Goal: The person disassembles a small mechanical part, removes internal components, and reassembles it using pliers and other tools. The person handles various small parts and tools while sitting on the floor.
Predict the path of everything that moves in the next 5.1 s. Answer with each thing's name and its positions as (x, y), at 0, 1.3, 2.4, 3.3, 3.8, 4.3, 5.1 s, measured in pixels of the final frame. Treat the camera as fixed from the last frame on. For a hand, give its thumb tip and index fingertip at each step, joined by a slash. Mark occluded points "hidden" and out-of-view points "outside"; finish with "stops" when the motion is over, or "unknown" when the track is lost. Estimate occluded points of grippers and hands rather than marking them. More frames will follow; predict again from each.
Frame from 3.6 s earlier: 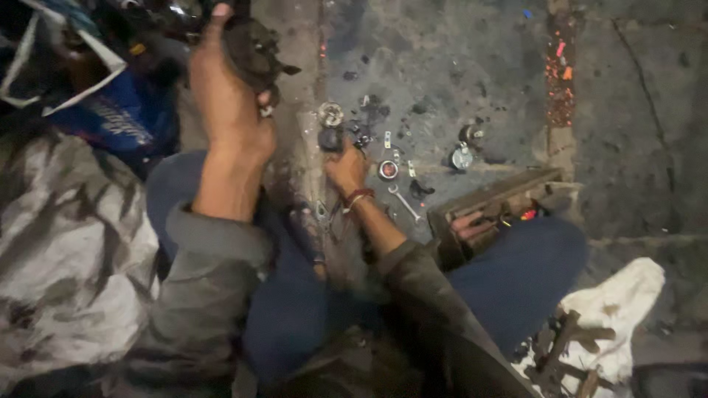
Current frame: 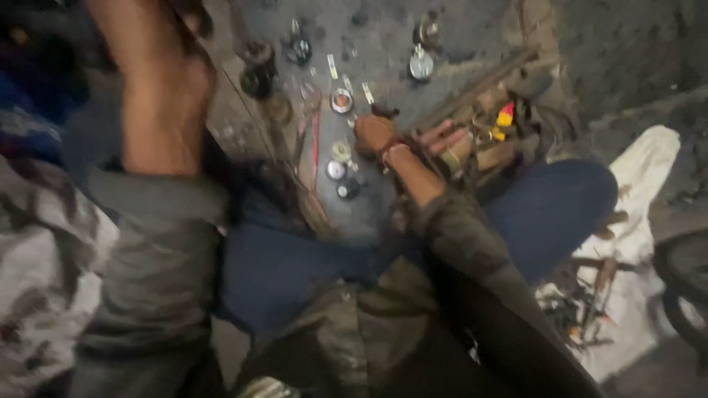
round metal housing with lever mechanism: (193, 18) (339, 64) hidden (398, 104) (413, 123) (391, 96) outside
left hand: outside (324, 0)/(330, 45) (301, 121)/(297, 116) (397, 133)/(399, 69) (415, 157)/(408, 66) (404, 126)/(374, 46) (243, 10)/outside
right hand: (362, 139)/(361, 135) (343, 83)/(361, 41) (390, 70)/(387, 66) (457, 44)/(453, 35) (454, 60)/(451, 40) (451, 62)/(447, 60) (361, 59)/(357, 48)

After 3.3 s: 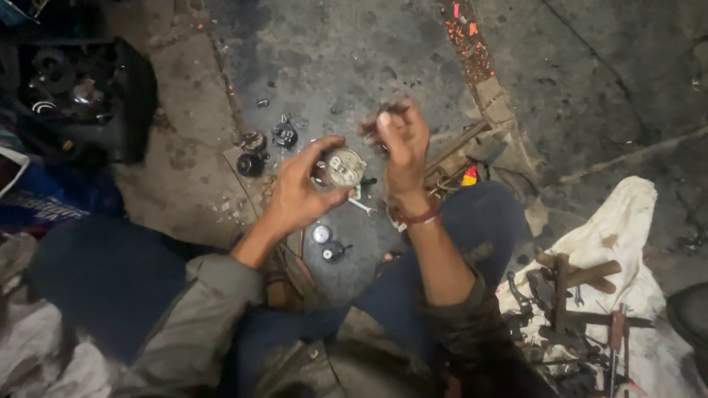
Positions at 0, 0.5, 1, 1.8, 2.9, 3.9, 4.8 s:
round metal housing with lever mechanism: (344, 168) (349, 185) (329, 164) (180, 102) (232, 118) (258, 134) (256, 147)
left hand: (347, 192)/(340, 140) (357, 214)/(337, 140) (344, 188)/(310, 127) (190, 117)/(160, 71) (223, 157)/(238, 81) (216, 154)/(277, 100) (196, 150)/(290, 120)
right hand: (383, 117)/(382, 108) (379, 131)/(376, 114) (380, 131)/(378, 129) (333, 125)/(330, 117) (323, 94)/(325, 95) (329, 116)/(334, 104) (318, 140)/(313, 122)

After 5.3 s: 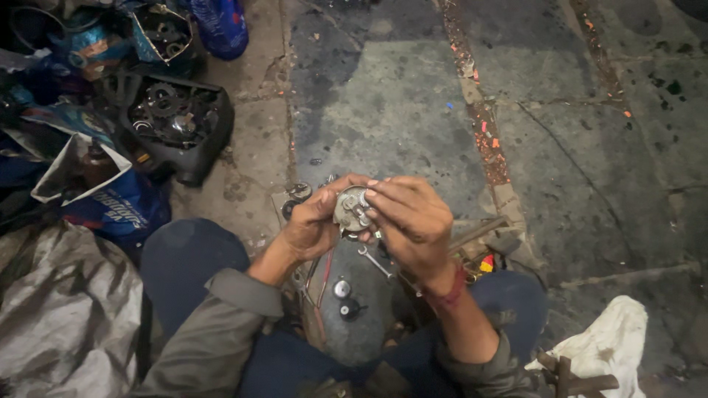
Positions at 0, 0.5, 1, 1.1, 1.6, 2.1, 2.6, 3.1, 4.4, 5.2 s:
round metal housing with lever mechanism: (353, 209) (351, 214) (351, 218) (351, 219) (347, 217) (346, 221) (337, 221) (339, 229) (339, 240) (329, 218)
left hand: (323, 191)/(372, 184) (323, 195)/(370, 189) (326, 201)/(368, 199) (328, 202)/(368, 198) (329, 192)/(370, 201) (339, 184)/(367, 210) (326, 186)/(361, 210) (320, 203)/(362, 215) (352, 206)/(368, 229) (332, 183)/(343, 221)
right hand: (371, 209)/(370, 193) (382, 219)/(364, 199) (367, 220)/(362, 199) (367, 221)/(364, 202) (369, 219)/(367, 200) (366, 225)/(362, 207) (357, 234)/(360, 210) (359, 238)/(355, 211) (356, 249)/(353, 225) (367, 234)/(372, 227)

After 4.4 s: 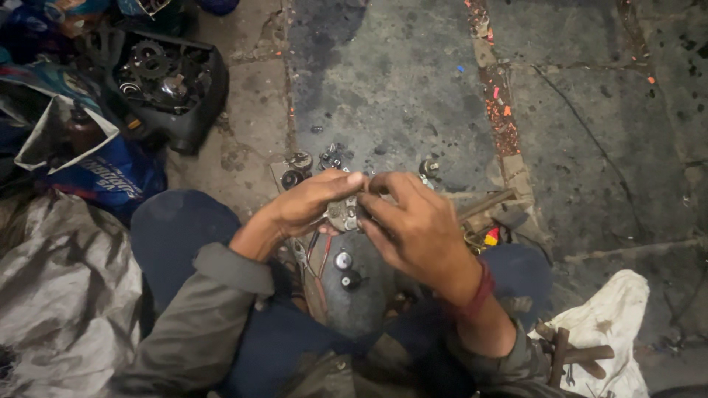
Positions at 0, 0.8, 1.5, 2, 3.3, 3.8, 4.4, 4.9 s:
round metal housing with lever mechanism: (344, 212) (333, 187) (302, 146) (291, 116) (286, 120) (310, 142) (315, 159) (316, 163)
large pliers with faded red handles: (309, 273) (309, 273) (309, 273) (301, 266) (390, 211) (364, 223) (352, 227) (346, 242)
left hand: (358, 175)/(374, 201) (337, 149)/(347, 190) (272, 124)/(313, 140) (255, 115)/(282, 95) (257, 116)/(278, 92) (281, 128)/(317, 119) (294, 156)/(329, 149) (323, 171)/(338, 157)
right hand: (362, 222)/(360, 197) (373, 205)/(379, 198) (371, 247)/(379, 244) (309, 286)/(316, 279) (394, 257)/(394, 229) (368, 296)/(326, 248) (362, 302)/(323, 266) (369, 285)/(328, 244)

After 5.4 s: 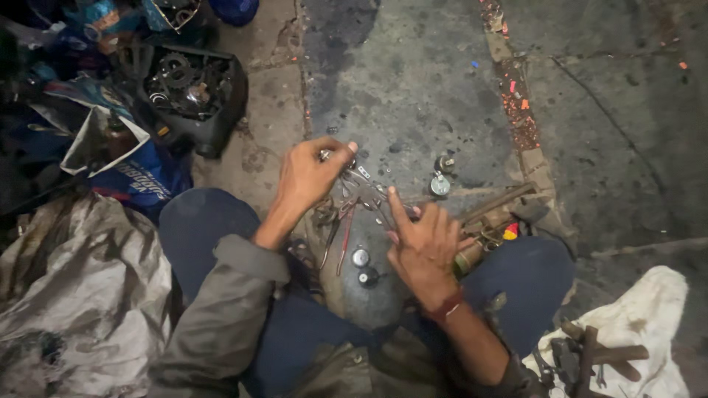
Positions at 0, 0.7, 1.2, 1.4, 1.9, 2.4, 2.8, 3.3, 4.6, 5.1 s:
round metal housing with lever mechanism: (335, 158) (328, 141) (372, 177) (376, 182) stops
large pliers with faded red handles: (383, 210) (342, 281) (349, 294) stops
left hand: (349, 148)/(342, 154) (305, 123)/(330, 120) (375, 168)/(380, 162) (385, 184)/(388, 168) (390, 190)/(389, 171) (392, 194)/(392, 174) stops
right hand: (395, 238)/(392, 192) (344, 301)/(359, 305) (400, 179)/(397, 182) (399, 183)/(399, 189) (393, 195)/(393, 188) (398, 189)/(398, 195) (396, 193)/(394, 194) (395, 189)/(394, 199) (403, 193)/(403, 195) (403, 190)/(405, 203)

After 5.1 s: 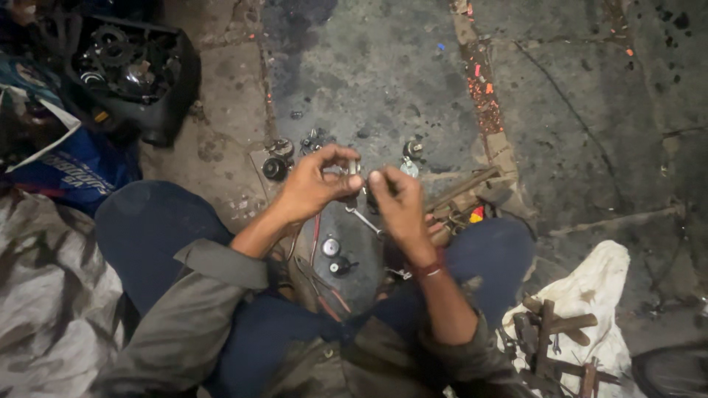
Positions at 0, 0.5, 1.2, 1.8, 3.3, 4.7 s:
round metal housing with lever mechanism: (344, 170) (342, 170) (345, 174) (344, 183) (287, 120) (311, 154)
large pliers with faded red handles: (319, 285) (319, 285) (319, 285) (319, 285) (348, 223) (331, 232)
left hand: (359, 181)/(359, 158) (355, 176)/(356, 159) (359, 180)/(359, 164) (357, 175)/(357, 170) (267, 97)/(295, 95) (307, 136)/(328, 144)
right hand: (372, 174)/(374, 188) (373, 176)/(370, 175) (365, 179)/(367, 189) (365, 181)/(361, 183) (345, 235)/(341, 226) (368, 310)/(315, 247)

